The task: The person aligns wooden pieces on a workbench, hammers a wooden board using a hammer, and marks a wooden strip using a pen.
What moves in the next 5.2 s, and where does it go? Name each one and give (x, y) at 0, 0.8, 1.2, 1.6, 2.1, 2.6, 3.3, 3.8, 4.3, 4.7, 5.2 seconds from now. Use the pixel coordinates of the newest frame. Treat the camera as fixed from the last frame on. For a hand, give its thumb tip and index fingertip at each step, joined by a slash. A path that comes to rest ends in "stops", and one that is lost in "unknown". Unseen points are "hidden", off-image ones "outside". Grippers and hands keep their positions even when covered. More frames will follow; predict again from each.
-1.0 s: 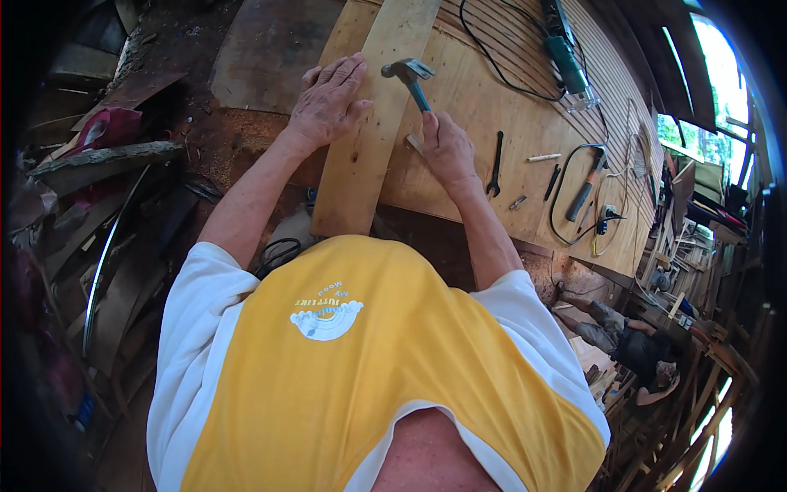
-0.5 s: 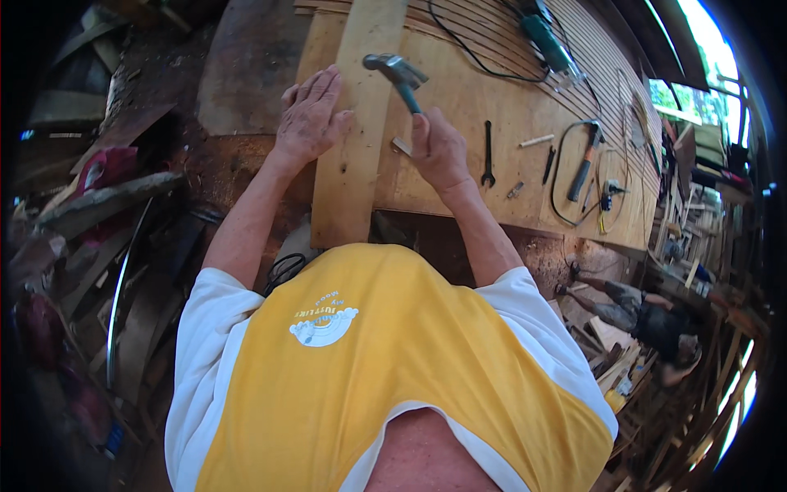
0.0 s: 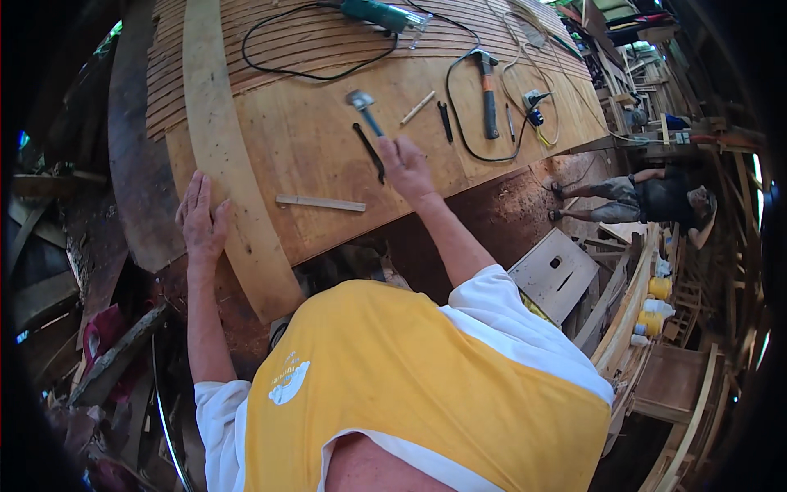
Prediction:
claw hammer with teal handle: (371, 121) (485, 96) (473, 98) (476, 109) stops
thin flat wooden strip: (321, 203) (315, 177) (359, 127) (372, 126) (387, 134) (397, 135) (398, 134) (407, 101) (385, 98) (393, 94) (397, 115)
short flat black wrench: (445, 122) (445, 122) (445, 122) (445, 122) (441, 127) (433, 142) (414, 170) (408, 163) (430, 157) (443, 154) (444, 150)
small metal router bit: (422, 168) (422, 168) (422, 168) (422, 168) (422, 168) (422, 168) (422, 168) (422, 168) (430, 165) (437, 163) (444, 161)
left hand: (223, 204)/(207, 176) (315, 191)/(312, 179) (363, 146)/(353, 127) (365, 149)/(362, 127) (372, 148)/(370, 137) (375, 154)/(376, 141) (367, 155)/(365, 146) (380, 121)/(371, 121) (357, 115)/(348, 110) (355, 111)/(349, 108) (348, 118)/(348, 122)
right hand: (381, 141)/(394, 156) (477, 109)/(484, 102) (469, 108)/(479, 99) (432, 132)/(445, 123) (434, 144)/(440, 132) (437, 148)/(437, 136) (417, 183)/(412, 173) (408, 173)/(405, 163) (431, 173)/(431, 166) (442, 173)/(444, 168) (442, 167)/(437, 170)

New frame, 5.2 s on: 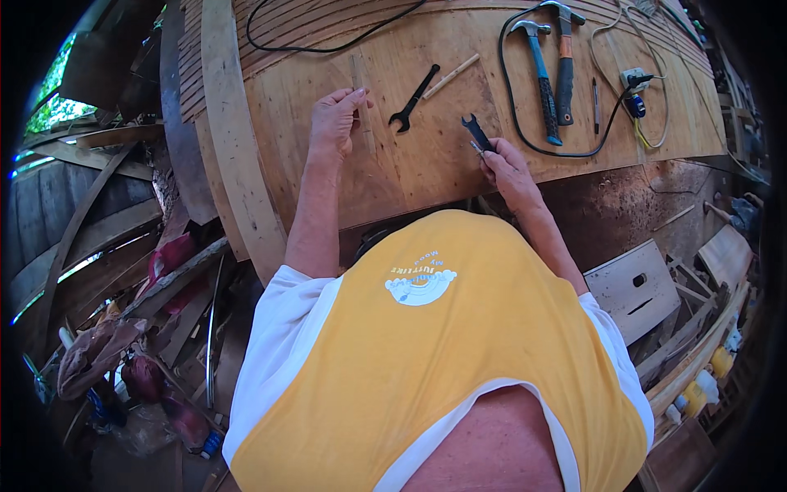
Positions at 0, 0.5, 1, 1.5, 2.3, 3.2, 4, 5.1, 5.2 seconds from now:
thin flat wooden strip: (363, 105) (332, 113) (347, 90) (343, 111) (343, 111) (328, 118) (335, 121) (357, 116) (357, 116)
short flat black wrench: (478, 134) (472, 130) (471, 127) (495, 98) (481, 87) stops
long black open-end spanner: (414, 98) (414, 98) (414, 98) (442, 82) (458, 106) stops
small metal router bit: (477, 149) (470, 145) (468, 141) (493, 114) (475, 103) (475, 103) (475, 103) hidden hidden
dark pen: (595, 106) (595, 106) (595, 106) (595, 106) (595, 106) (531, 80) (371, 127) (488, 109) (501, 108)
left hand: (363, 91)/(365, 94) (344, 93)/(348, 96) (368, 95)/(363, 86) (432, 90)/(433, 73) (385, 92)/(382, 83) (293, 146)/(288, 137) (331, 141)/(329, 136) (384, 130)/(376, 118) (454, 120)/(441, 100)
right hand: (485, 152)/(479, 155) (482, 148)/(478, 150) (474, 144)/(481, 145) (501, 115)/(499, 118) (535, 102)/(540, 101) (528, 72)/(512, 52) (353, 127)/(353, 119) (485, 92)/(508, 82) (490, 93)/(505, 84)

